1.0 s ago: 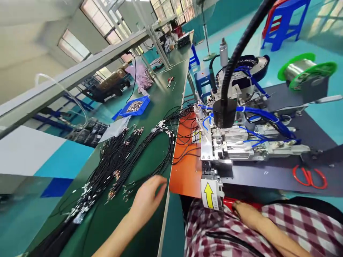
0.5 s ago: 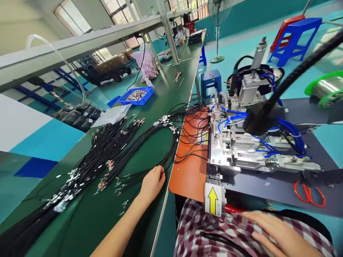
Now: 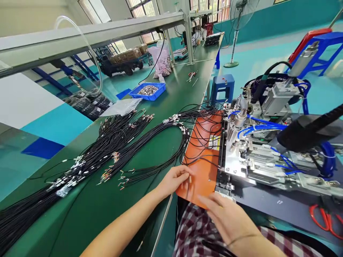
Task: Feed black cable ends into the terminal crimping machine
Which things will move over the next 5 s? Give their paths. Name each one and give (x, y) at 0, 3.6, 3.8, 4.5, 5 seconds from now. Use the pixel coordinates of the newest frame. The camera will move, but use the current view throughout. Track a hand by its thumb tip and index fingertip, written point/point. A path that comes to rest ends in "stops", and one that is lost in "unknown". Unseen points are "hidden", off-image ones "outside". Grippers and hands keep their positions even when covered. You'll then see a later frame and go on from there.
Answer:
black cable with stripped end: (183, 158) (184, 154) (185, 168) (188, 176) (178, 173)
left hand: (191, 173)/(194, 176) (209, 170)/(208, 175) (227, 192)/(229, 188) (227, 204)/(231, 202) (202, 195)/(207, 188)

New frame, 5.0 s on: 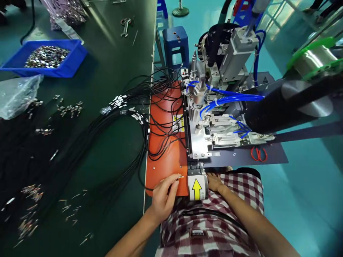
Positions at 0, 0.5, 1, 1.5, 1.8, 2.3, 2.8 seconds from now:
black cable with stripped end: (140, 177) (137, 180) (149, 181) (153, 170) stops
left hand: (174, 185)/(177, 177) (176, 186)/(179, 178) (195, 196)/(198, 192) (200, 185)/(199, 183) (199, 183)/(198, 180) (199, 187)/(198, 181) (201, 191)/(199, 186)
right hand: (201, 182)/(201, 175) (207, 180)/(207, 181) (199, 192)/(199, 191) (204, 182)/(202, 187) (202, 183)/(201, 188) (201, 184)/(201, 186) (202, 191)/(201, 190)

